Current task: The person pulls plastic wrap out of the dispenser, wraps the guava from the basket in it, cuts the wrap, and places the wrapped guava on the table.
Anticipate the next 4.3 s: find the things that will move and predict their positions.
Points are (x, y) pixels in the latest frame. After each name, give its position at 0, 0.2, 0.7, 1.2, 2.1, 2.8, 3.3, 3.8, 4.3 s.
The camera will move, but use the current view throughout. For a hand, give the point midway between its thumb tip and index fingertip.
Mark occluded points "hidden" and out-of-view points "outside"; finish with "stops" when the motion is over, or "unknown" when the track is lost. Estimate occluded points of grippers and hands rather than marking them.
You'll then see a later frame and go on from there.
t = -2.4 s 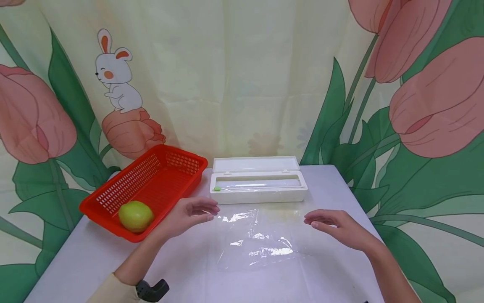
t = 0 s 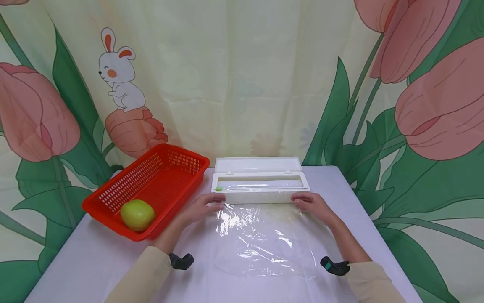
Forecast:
left hand: (227, 204) (227, 203) (227, 201) (226, 200) (222, 203) (212, 198) (201, 194) (186, 193) (168, 193)
right hand: (296, 201) (296, 200) (296, 198) (295, 196) (303, 199) (311, 182) (305, 179) stops

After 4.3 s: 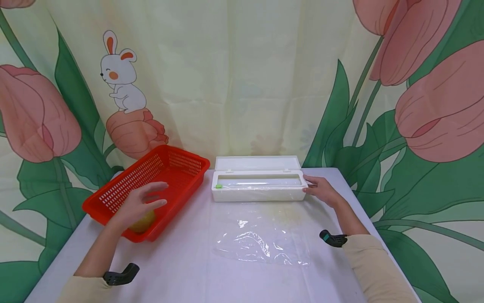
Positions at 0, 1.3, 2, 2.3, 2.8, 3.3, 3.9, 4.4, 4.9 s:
green guava: (140, 219) (139, 217) (139, 216) (140, 216) (141, 215) (143, 207) (144, 199) (147, 196) (152, 195)
left hand: (168, 194) (153, 207) (147, 213) (148, 216) (150, 214) (150, 207) (148, 198) (149, 194) (155, 193)

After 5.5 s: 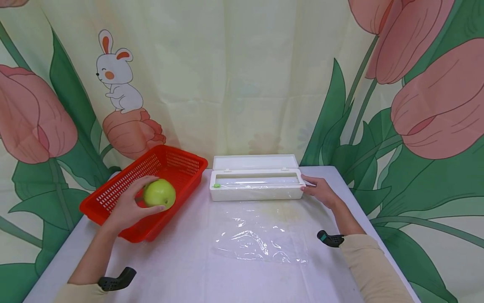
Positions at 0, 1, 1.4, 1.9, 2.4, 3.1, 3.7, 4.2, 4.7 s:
green guava: (160, 194) (180, 195) (189, 199) (200, 202) (210, 203) (223, 210) (238, 214) (246, 211) (251, 214)
left hand: (163, 193) (183, 193) (192, 197) (204, 201) (214, 201) (230, 208) (245, 212) (252, 209) (257, 210)

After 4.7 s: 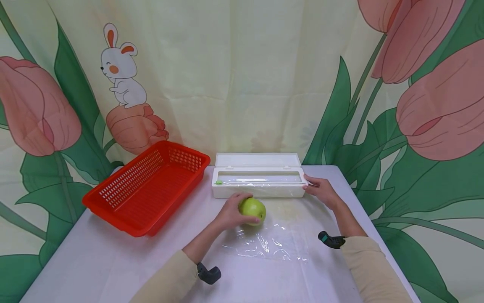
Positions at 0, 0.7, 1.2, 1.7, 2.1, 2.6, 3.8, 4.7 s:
green guava: (253, 211) (258, 210) (260, 208) (259, 203) stops
left hand: (259, 208) (256, 210) (252, 207) (252, 205) (249, 201) (243, 202) (226, 222) (221, 240)

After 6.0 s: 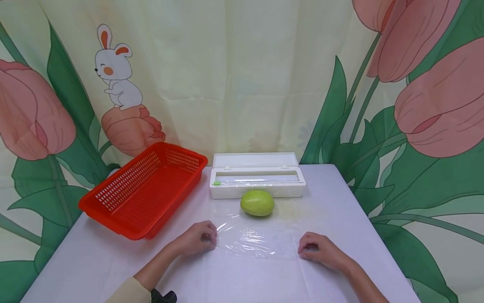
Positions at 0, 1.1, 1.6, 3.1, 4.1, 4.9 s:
clear plastic wrap sheet: (258, 229) (259, 221) (260, 216) (258, 200) stops
left hand: (216, 248) (219, 227) (220, 218) (222, 193) (221, 192) (220, 190)
right hand: (303, 255) (306, 229) (304, 222) (302, 191) stops

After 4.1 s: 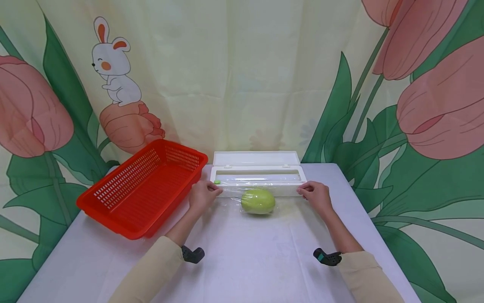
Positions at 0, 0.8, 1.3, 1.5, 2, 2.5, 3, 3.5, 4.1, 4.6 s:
clear plastic wrap sheet: (259, 197) (260, 196) (259, 198) (259, 199) (259, 199) (258, 198) (258, 199) (258, 202) (257, 207) (258, 202)
left hand: (222, 191) (221, 189) (221, 189) (227, 190) (249, 202) (250, 204) (251, 204) (252, 206) (252, 213) (252, 208)
right hand: (302, 190) (302, 189) (303, 190) (299, 190) (277, 197) (268, 202) (267, 203) (267, 207) stops

